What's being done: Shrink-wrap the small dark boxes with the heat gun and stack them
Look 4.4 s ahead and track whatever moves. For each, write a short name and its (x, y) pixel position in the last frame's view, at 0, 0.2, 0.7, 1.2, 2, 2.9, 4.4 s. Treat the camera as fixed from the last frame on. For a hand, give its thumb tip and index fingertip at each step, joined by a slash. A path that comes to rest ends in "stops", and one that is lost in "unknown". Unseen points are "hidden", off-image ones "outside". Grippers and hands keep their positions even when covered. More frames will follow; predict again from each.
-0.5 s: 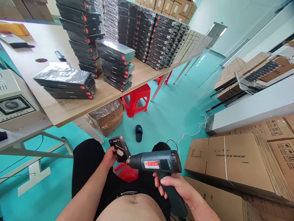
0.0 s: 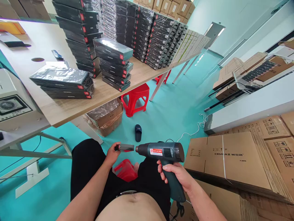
dark teal heat gun: (165, 152) (162, 151) (158, 148) (153, 162) (168, 155) (166, 147) (150, 148)
small dark shrink-wrapped box: (125, 148) (125, 148) (123, 148) (118, 151) (125, 152) (128, 149) (125, 149)
right hand: (164, 167)/(158, 163) (161, 165)/(156, 162) (158, 159)/(153, 157) (157, 178)/(150, 175) (168, 168)/(162, 165) (164, 161)/(159, 159) (149, 163)/(145, 161)

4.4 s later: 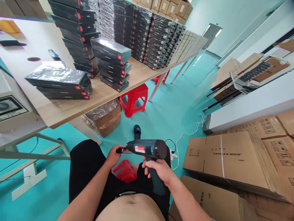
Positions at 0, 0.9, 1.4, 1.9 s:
dark teal heat gun: (150, 149) (153, 153) (158, 147) (157, 148)
right hand: (148, 164)/(145, 162) (153, 166)/(149, 163) (152, 159)/(150, 158) (155, 160)/(151, 158)

